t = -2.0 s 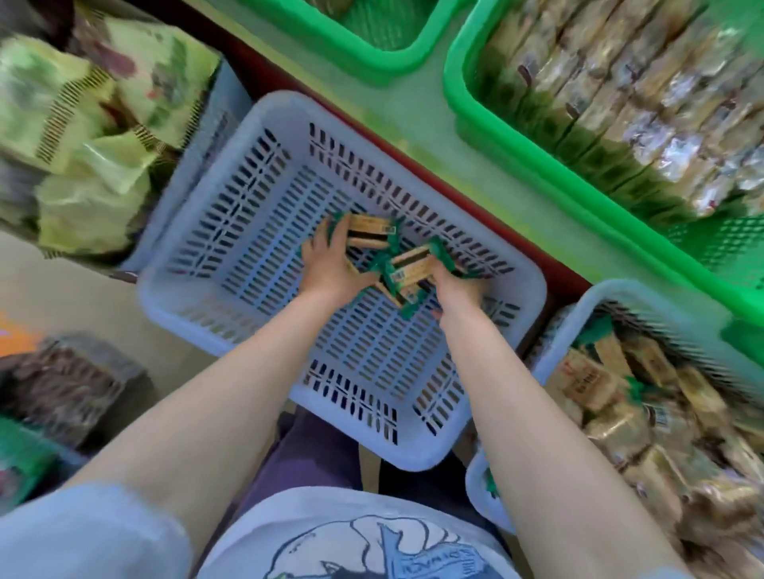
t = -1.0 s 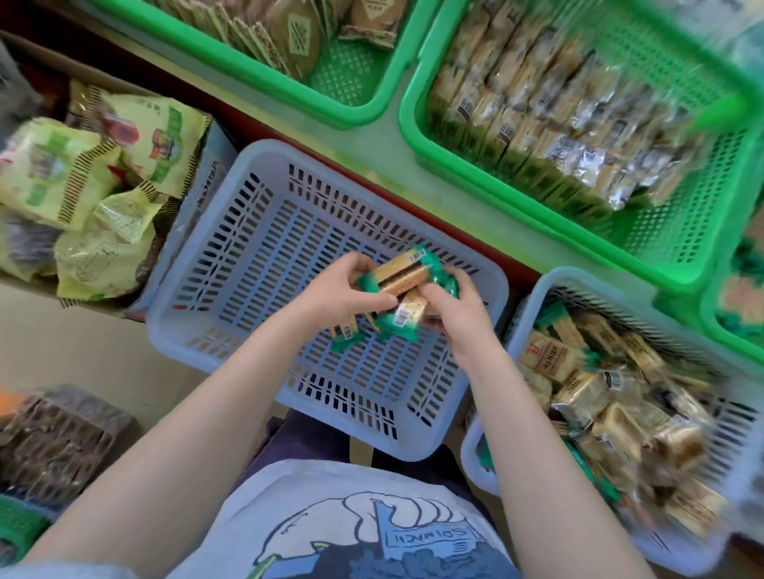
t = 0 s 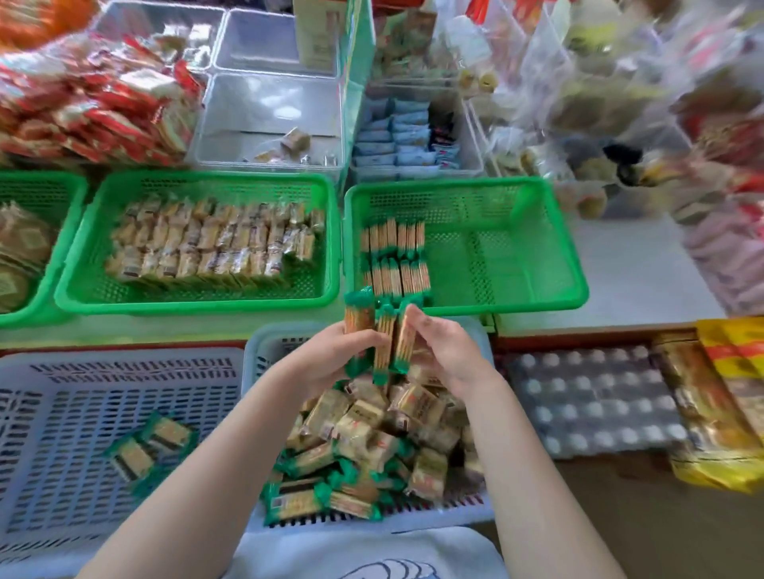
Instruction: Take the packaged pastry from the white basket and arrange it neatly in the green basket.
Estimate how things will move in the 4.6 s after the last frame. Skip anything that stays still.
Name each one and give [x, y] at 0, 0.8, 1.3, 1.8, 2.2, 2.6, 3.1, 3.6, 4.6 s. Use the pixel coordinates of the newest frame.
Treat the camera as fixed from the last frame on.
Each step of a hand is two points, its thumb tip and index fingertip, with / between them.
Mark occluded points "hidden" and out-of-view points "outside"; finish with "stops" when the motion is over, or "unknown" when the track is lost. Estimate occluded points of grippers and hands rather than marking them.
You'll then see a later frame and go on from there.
bunch of green-edged cracker packs: [382, 334] [437, 283] [452, 244] [435, 239] stops
pair of green-edged cracker packs: [152, 448] [152, 448] [152, 448] [152, 448] [152, 448] [152, 448] [152, 448] [124, 457] [231, 318]
left hand: [388, 339]/[391, 335] [431, 281]/[433, 281] [406, 287]/[377, 262] [409, 287]/[376, 263] [401, 278]/[381, 258] [212, 384]/[224, 389] [86, 539]/[23, 549] [85, 537]/[37, 536] [219, 311]/[223, 314]
right hand: [405, 310]/[394, 335] [429, 292]/[444, 281] [442, 247]/[459, 248] [429, 244]/[457, 237] [442, 257]/[447, 251] [271, 334]/[287, 339] [143, 448]/[185, 413] [116, 485]/[151, 417] [230, 303]/[241, 286]

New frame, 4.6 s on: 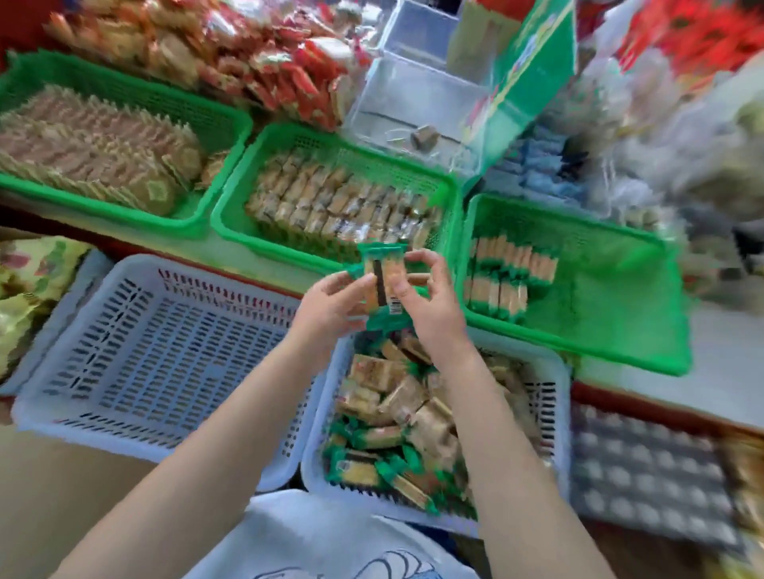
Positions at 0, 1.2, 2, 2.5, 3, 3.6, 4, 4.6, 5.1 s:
pair of green-edged cracker packs: [382, 286] [532, 301] stops
clear-wrapped pastry: [449, 432] [449, 432] [449, 432] [451, 411] [457, 439] [466, 419] [476, 386] [335, 282] [408, 262]
clear-wrapped pastry: [530, 482] [530, 482] [530, 482] [531, 481] [533, 481] [559, 442] [508, 383] [338, 268] [414, 253]
left hand: [372, 277]/[361, 280] [513, 324]/[495, 308] [515, 328]/[501, 305] [474, 400]/[476, 400] [514, 427]/[498, 428] [535, 401]/[502, 410] [536, 367]/[497, 360] [326, 243]/[324, 252] [350, 263]/[341, 265]
right hand: [392, 274]/[402, 262] [531, 308]/[544, 313] [572, 335]/[575, 346] [476, 430]/[493, 420] [560, 453]/[552, 456] [598, 430]/[603, 432] [529, 357]/[533, 355] [326, 281]/[331, 271] [401, 243]/[419, 242]

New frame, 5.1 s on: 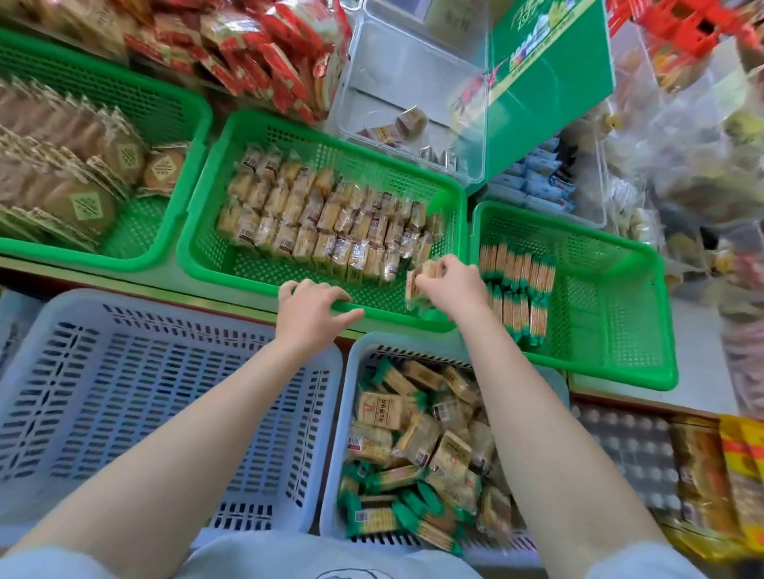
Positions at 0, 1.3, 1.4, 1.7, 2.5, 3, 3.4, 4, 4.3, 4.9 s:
clear-wrapped pastry: [419, 286] [405, 266] stops
clear-wrapped pastry: [430, 281] [420, 266] [421, 267] [423, 275] stops
clear-wrapped pastry: [381, 409] [381, 409] [381, 409] [381, 409] [381, 402] [344, 428] [314, 440] [306, 378] [263, 330] [242, 243]
clear-wrapped pastry: [371, 444] [371, 444] [371, 444] [371, 444] [371, 444] [371, 444] [371, 425] [347, 362] [274, 321] [245, 233]
left hand: [365, 302]/[349, 298] [367, 301]/[346, 304] [367, 301]/[346, 305] [364, 302]/[348, 300] [341, 433]/[330, 435] [347, 429]/[346, 423] [317, 435]/[315, 428] [311, 358]/[312, 350] [272, 311]/[292, 307] [206, 252]/[180, 218]
right hand: [420, 274]/[436, 269] [394, 254]/[398, 274] [396, 254]/[403, 278] [420, 277]/[426, 288] [379, 415]/[395, 390] [387, 415]/[384, 423] [366, 443]/[377, 416] [356, 360]/[338, 362] [273, 313]/[288, 288] [243, 223]/[260, 240]

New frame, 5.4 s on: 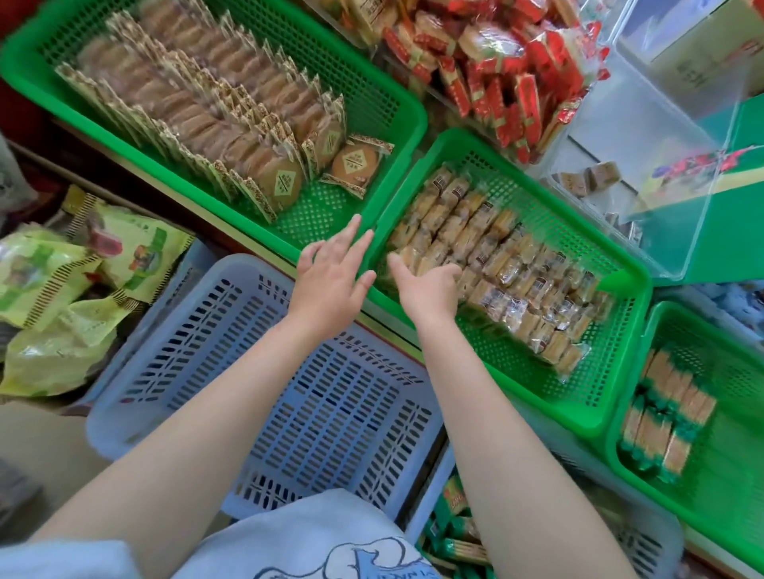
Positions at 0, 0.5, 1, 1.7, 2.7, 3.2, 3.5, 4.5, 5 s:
clear-wrapped pastry: [408, 263] [403, 272] stops
clear-wrapped pastry: hidden hidden hidden [507, 536] outside [502, 559] [496, 549] [470, 361] [431, 302]
clear-wrapped pastry: hidden hidden hidden hidden outside [537, 571] outside [485, 358] [439, 297]
left hand: [372, 268]/[367, 226] [369, 268]/[365, 227] [371, 269]/[369, 228] [464, 511]/[457, 497] outside/[534, 561] [524, 578]/[512, 523] [515, 558]/[509, 514] [445, 326]/[429, 321] [388, 306]/[373, 258]
right hand: [396, 249]/[440, 269] [386, 253]/[409, 280] [399, 259]/[415, 282] [508, 538]/[517, 511] outside outside/[544, 546] outside [491, 357]/[480, 356] [444, 293]/[459, 315]

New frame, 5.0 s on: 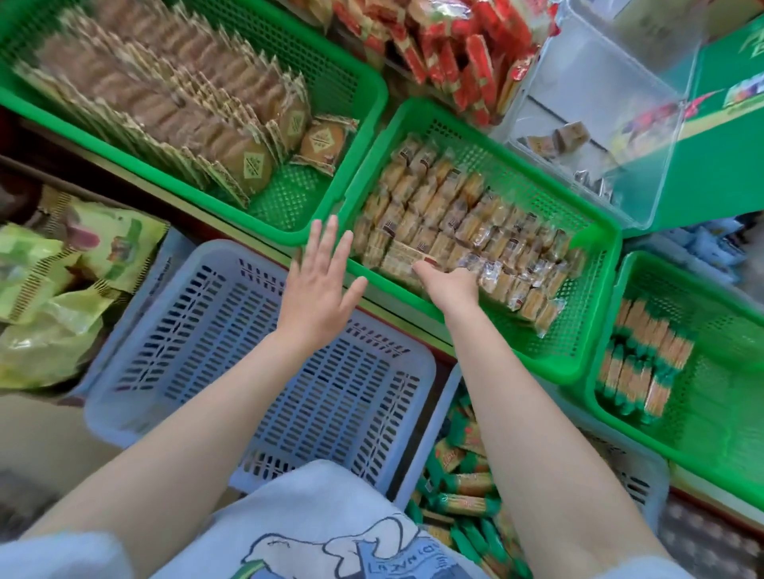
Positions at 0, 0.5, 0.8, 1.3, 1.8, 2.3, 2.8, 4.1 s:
clear-wrapped pastry: [405, 269] [407, 271] [405, 270] [395, 262] stops
left hand: [362, 274]/[344, 229] [361, 275]/[343, 230] [362, 275]/[343, 231] [361, 274]/[343, 231] [361, 274]/[344, 232] [360, 275]/[344, 232] [362, 277]/[348, 232] [539, 551]/[526, 532]
right hand: [416, 258]/[435, 280] [403, 255]/[440, 272] [394, 259]/[437, 268] [394, 242]/[432, 268] [377, 243]/[421, 266] [386, 252]/[421, 270] [405, 257]/[430, 283] [546, 574]/[565, 550]

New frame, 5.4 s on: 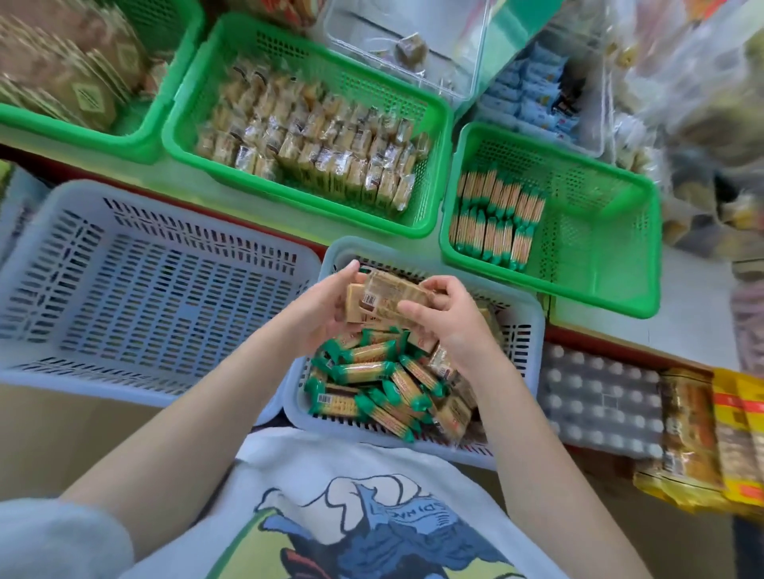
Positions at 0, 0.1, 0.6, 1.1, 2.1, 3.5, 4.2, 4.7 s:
clear-wrapped pastry: [368, 306] [367, 296] [314, 185] [289, 182] [284, 175] stops
clear-wrapped pastry: [395, 296] [380, 283] [321, 174] [301, 169] [304, 177] stops
clear-wrapped pastry: hidden hidden hidden hidden [413, 316] [442, 336] [420, 308] [352, 245]
clear-wrapped pastry: hidden hidden hidden hidden hidden [469, 325] [475, 300] [361, 241]
left hand: [360, 266]/[374, 284] [363, 254]/[371, 270] [255, 160]/[249, 151] [239, 193]/[225, 148] [322, 240]/[327, 239] [438, 338]/[426, 334] [421, 295]/[417, 295] [358, 225]/[350, 217]
right hand: [397, 305]/[414, 291] [378, 292]/[401, 278] [311, 174]/[321, 187] [265, 154]/[325, 172] [425, 250]/[418, 256] [458, 336]/[468, 318] [490, 298]/[492, 288] [369, 231]/[372, 231]

